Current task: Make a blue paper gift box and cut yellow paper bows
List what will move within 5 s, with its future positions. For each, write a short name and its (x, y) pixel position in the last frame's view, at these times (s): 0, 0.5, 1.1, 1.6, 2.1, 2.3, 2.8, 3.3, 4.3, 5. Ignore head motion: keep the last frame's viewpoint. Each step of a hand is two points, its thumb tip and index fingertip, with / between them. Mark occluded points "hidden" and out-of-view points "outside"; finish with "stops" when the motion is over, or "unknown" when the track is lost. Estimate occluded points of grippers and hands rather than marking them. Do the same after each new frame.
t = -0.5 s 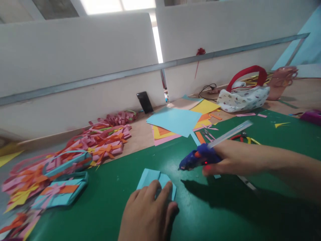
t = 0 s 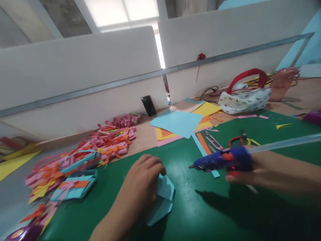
light blue folded paper box: (161, 197) (155, 215) (155, 213) (153, 222) (151, 226) (149, 228) (150, 229) (150, 231) (152, 228) (151, 223)
dark blue hot glue gun: (203, 169) (210, 185) (166, 211) (150, 213) (150, 215) (145, 215) (170, 196) (162, 206) (159, 207) (163, 200)
left hand: (154, 176)/(167, 177) (144, 206)/(152, 198) (149, 188)/(151, 195) (149, 192)/(151, 199) (150, 192)/(151, 197) (150, 190)/(152, 196) (155, 199)/(151, 202) (152, 193)/(152, 201) (152, 200)/(151, 207) (150, 189)/(148, 200)

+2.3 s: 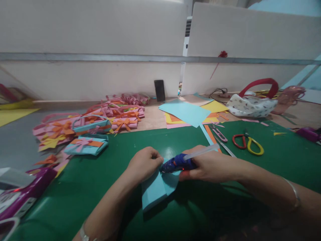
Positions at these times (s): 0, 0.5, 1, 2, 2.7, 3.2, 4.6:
light blue folded paper box: (159, 187) (161, 186) (161, 187) (163, 186) (164, 182) (162, 184) (168, 173)
dark blue hot glue gun: (178, 163) (195, 157) (192, 160) (190, 160) (190, 157) (177, 160) (243, 144)
left hand: (162, 159)/(161, 165) (168, 165)/(162, 168) (166, 160)/(163, 168) (164, 166)/(162, 172) (164, 157)/(161, 165) (161, 157)/(159, 165) (160, 156)/(158, 163)
right hand: (179, 179)/(183, 172) (195, 169)/(199, 165) (194, 175)/(195, 171) (191, 176)/(190, 174) (191, 172)/(187, 167) (178, 176)/(185, 171) (208, 161)/(205, 143)

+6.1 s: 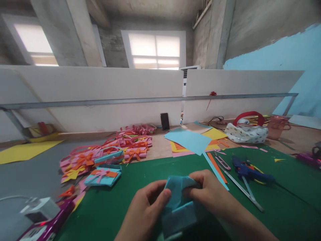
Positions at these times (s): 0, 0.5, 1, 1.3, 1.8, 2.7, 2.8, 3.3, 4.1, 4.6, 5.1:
light blue folded paper box: (181, 204) (169, 176) (165, 172) (165, 174) (167, 168) (163, 181) (162, 183) (166, 187) (172, 186) (179, 191) (179, 195)
right hand: (187, 193)/(194, 198) (175, 177)/(178, 177) (179, 176)/(175, 171) (161, 186)/(159, 184) (164, 183)/(158, 184) (164, 169)/(165, 178) (165, 168)/(167, 179) (165, 175)/(160, 172) (181, 176)/(180, 183) (188, 194)/(185, 193) (190, 202)/(182, 197)

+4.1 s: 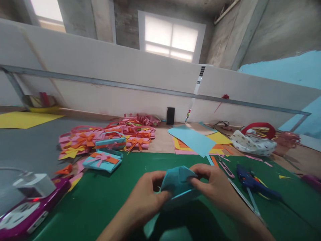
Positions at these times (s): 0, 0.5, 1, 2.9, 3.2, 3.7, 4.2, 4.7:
light blue folded paper box: (179, 186) (186, 193) (186, 198) (185, 183) stops
dark blue hot glue gun: (252, 183) (252, 183) (252, 183) (235, 200) (217, 193) (208, 203) (213, 205) (233, 207)
left hand: (173, 194)/(181, 191) (173, 197)/(186, 178) (166, 201)/(184, 178) (180, 197)/(179, 177) (180, 199)/(181, 179) (179, 198)/(183, 185) (178, 198)/(182, 185) (176, 194)/(179, 179)
right hand: (190, 178)/(188, 185) (195, 198)/(193, 197) (198, 208)/(191, 201) (226, 211)/(225, 211) (214, 205)/(214, 204) (208, 203)/(205, 204) (214, 202)/(212, 205) (230, 203)/(228, 207)

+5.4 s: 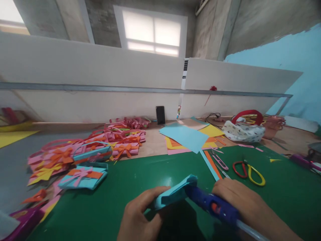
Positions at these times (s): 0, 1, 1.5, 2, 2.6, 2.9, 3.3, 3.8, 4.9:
light blue folded paper box: (174, 193) (178, 196) (179, 198) (185, 203) (185, 203) (184, 202) (185, 202) (182, 204) (172, 211)
dark blue hot glue gun: (213, 205) (237, 172) (246, 178) stops
right hand: (216, 203)/(214, 205) (236, 177)/(233, 161) (193, 200)/(185, 171) (202, 203)/(187, 188) (198, 201)/(181, 191) (196, 204)/(181, 187) (199, 203)/(187, 197) (189, 206)/(175, 176) (174, 195)/(179, 201)

